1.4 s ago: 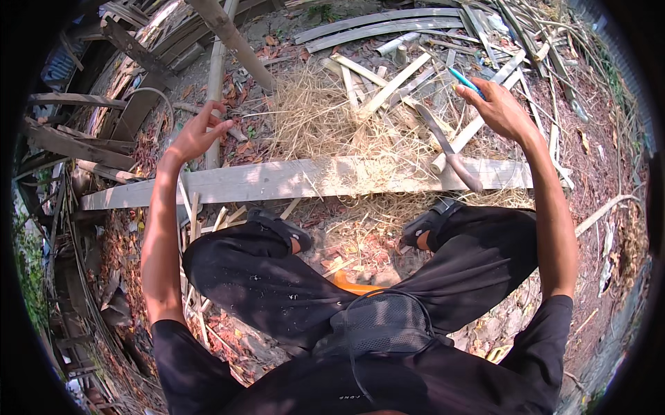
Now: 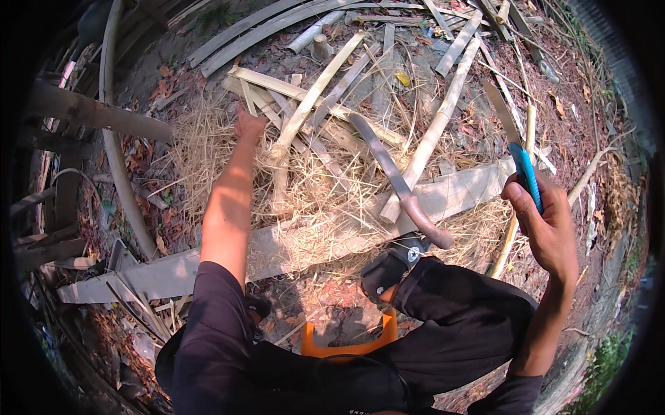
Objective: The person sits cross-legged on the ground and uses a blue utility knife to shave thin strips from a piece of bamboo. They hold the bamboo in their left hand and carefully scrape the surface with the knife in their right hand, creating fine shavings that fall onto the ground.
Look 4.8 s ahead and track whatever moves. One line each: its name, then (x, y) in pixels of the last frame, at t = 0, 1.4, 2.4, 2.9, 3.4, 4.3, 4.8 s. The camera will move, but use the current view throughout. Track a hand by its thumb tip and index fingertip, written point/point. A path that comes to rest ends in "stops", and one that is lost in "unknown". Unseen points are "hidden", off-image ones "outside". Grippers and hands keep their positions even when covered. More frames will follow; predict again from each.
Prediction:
blue utility knife: (522, 162) (455, 157) (251, 374) (275, 371) (262, 361) (266, 383) outside
flat bamboo strip: (249, 101) hidden outside hidden outside outside hidden
right hand: (506, 185)/(509, 194) (458, 221)/(459, 167) (273, 392)/(257, 369) (286, 382)/(308, 372) (273, 377)/(305, 365) (282, 403)/(290, 394) outside

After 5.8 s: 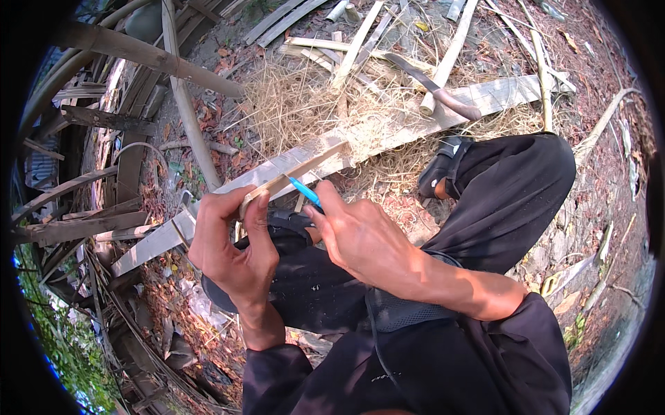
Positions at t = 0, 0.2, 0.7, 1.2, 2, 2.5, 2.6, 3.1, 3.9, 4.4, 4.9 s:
blue utility knife: (300, 187) (320, 181) (333, 187) (323, 185) (336, 197) (337, 177) (331, 187) (342, 175) (332, 175) (335, 173) (336, 168)
flat bamboo strip: (297, 172) (291, 174) (293, 182) (288, 176) (293, 185) (295, 182) (298, 183) (299, 184) (289, 185) (289, 187) (251, 186)
left hand: (258, 192)/(245, 193) (246, 195)/(236, 196) (247, 201)/(237, 203) (243, 200)/(230, 201) (261, 218)/(249, 216) (264, 218)/(250, 219) (268, 221)/(255, 222) (266, 217)/(253, 224) (258, 216)/(249, 227) (259, 217)/(251, 224) (230, 225)/(220, 224)
right hand: (315, 215)/(328, 204) (328, 202)/(341, 194) (338, 200)/(349, 191) (331, 197)/(342, 195) (341, 208)/(357, 210) (332, 192)/(348, 198) (335, 197)/(352, 202) (345, 185)/(358, 188) (332, 183)/(346, 191) (341, 185)/(349, 185) (338, 186)/(330, 186)

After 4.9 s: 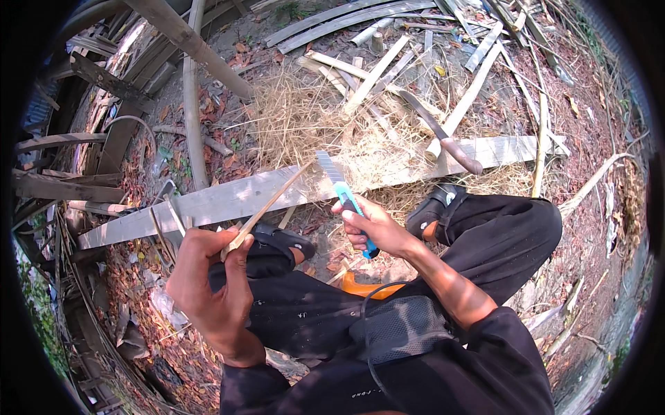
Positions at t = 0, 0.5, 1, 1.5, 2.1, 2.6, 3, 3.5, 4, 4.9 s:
blue utility knife: (344, 194) (336, 201) (333, 213) (314, 221) (319, 216) (337, 214) (335, 209) (330, 208) (328, 202) (351, 193)
flat bamboo strip: (271, 201) (267, 216) (258, 221) (281, 216) (315, 216) (325, 220) (324, 214) (317, 213) (303, 214) (283, 207)
left hand: (239, 238)/(230, 236) (244, 235)/(232, 232) (237, 235)/(228, 230) (235, 241)/(234, 235) (273, 246)/(269, 241) (289, 263)/(291, 250) (285, 253)/(284, 243) (281, 246)/(282, 235) (267, 240)/(265, 233) (215, 225)/(215, 226)
right hand: (344, 214)/(333, 211) (344, 214)/(337, 231) (339, 228)/(339, 243) (322, 241)/(335, 234) (328, 231)/(342, 228) (340, 230)/(353, 228) (336, 225)/(350, 224) (336, 222)/(348, 220) (330, 217)/(342, 213) (352, 193)/(359, 198)

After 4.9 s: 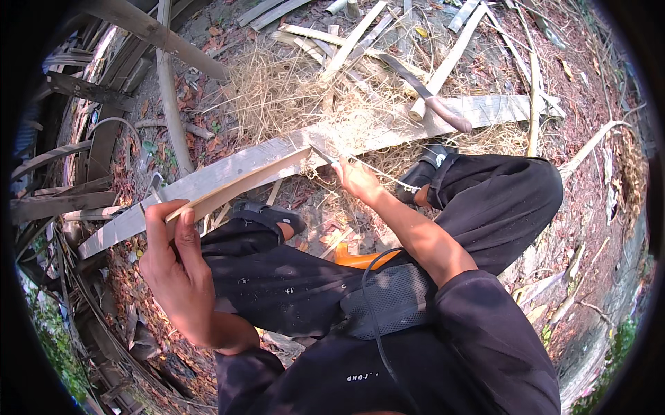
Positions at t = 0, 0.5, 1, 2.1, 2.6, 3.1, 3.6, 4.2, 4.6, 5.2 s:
blue utility knife: (335, 163) (291, 192) (296, 193) (319, 177) (308, 192) (331, 175) (323, 202) (279, 208) (305, 178) (323, 119)
flat bamboo strip: (246, 182) (256, 193) (264, 188) (253, 189) (261, 193) (292, 194) (279, 194) (254, 199) (256, 196) (306, 137)
left hand: (180, 209)/(181, 209) (215, 241)/(215, 226) (224, 237)/(222, 225) (213, 234)/(212, 223) (233, 239)/(228, 225) (251, 228)/(250, 222) (253, 245)/(244, 233) (229, 239)/(222, 232) (236, 227)/(230, 222) (326, 258)/(327, 219)
right hand: (335, 162)/(343, 167) (298, 206)/(313, 206) (302, 203)/(315, 210) (321, 190)/(332, 181) (312, 199)/(327, 209) (330, 175)/(342, 187) (329, 193)/(349, 216) (282, 217)/(303, 238) (307, 186)/(325, 211) (296, 146)/(304, 164)

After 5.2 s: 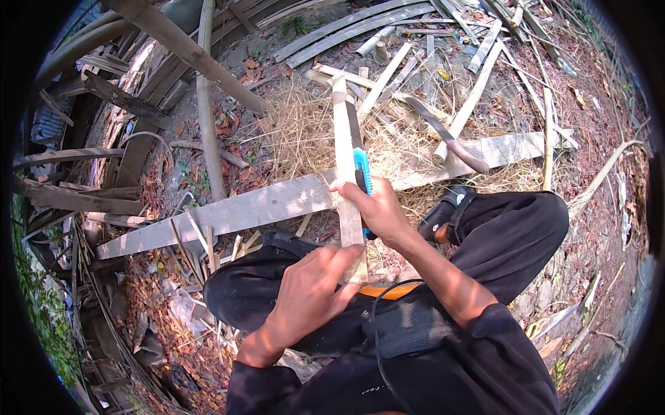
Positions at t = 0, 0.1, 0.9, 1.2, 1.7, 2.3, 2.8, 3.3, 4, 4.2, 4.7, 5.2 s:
blue utility knife: (361, 161) (364, 163) (379, 191) (358, 223) (319, 239) (361, 220) (344, 212) (335, 197) (324, 192) (333, 189) (350, 175) (347, 192)
flat bamboo strip: (346, 176) (351, 148) (302, 169) (302, 201) (312, 225) (313, 244) (301, 242) (306, 242) (286, 255) (291, 247) (283, 238) (314, 253)
left hand: (357, 283)/(361, 248) (330, 266)/(331, 225) (255, 213)/(247, 202) (266, 240)/(252, 237) (283, 250)/(273, 243) (280, 261)/(271, 255) (290, 256)/(285, 254) (296, 270)/(286, 267) (263, 281)/(258, 281) (274, 268)/(270, 267) (262, 262)/(255, 260) (304, 294)/(305, 289)
right hand: (336, 183)/(342, 200) (348, 190)/(361, 200) (372, 210)/(379, 195) (358, 239)/(365, 233) (319, 255)/(334, 253) (361, 227)/(374, 227) (345, 219)/(357, 217) (337, 203)/(349, 203) (326, 195)/(333, 206) (333, 193)/(343, 188) (354, 181)/(359, 187) (346, 195)/(355, 195)

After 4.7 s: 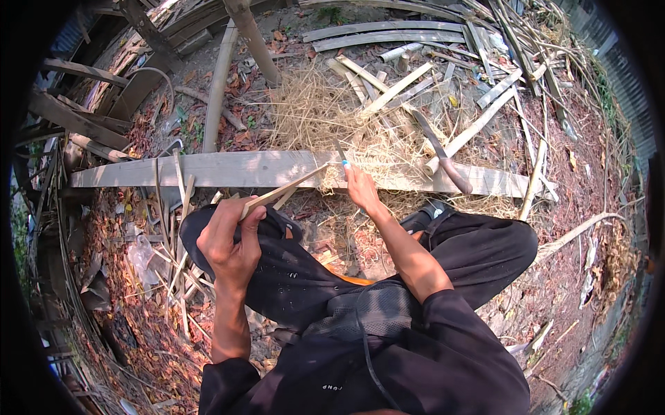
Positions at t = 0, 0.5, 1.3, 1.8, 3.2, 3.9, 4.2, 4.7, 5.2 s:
blue utility knife: (344, 162) (336, 178) (334, 170) (338, 161) (341, 167) (344, 171) (349, 175) (340, 167) (343, 159)
flat bamboo strip: (286, 188) (310, 211) (266, 189) (289, 175) (328, 178) (297, 171) (295, 161) (280, 160) (282, 168)
left hand: (258, 206)/(252, 202) (287, 251)/(294, 243) (211, 209)/(211, 208) (257, 187)/(252, 183) (312, 178)/(311, 174) (255, 179)/(256, 173) (243, 161)/(241, 155) (220, 163)/(220, 157) (233, 182)/(230, 175)
right hand: (346, 168)/(349, 175) (334, 180)/(342, 182) (331, 176)/(339, 177) (336, 165)/(342, 173) (344, 181)/(343, 180) (343, 175)/(343, 185) (347, 176)/(352, 177) (339, 175)/(346, 173) (341, 166)/(347, 170)

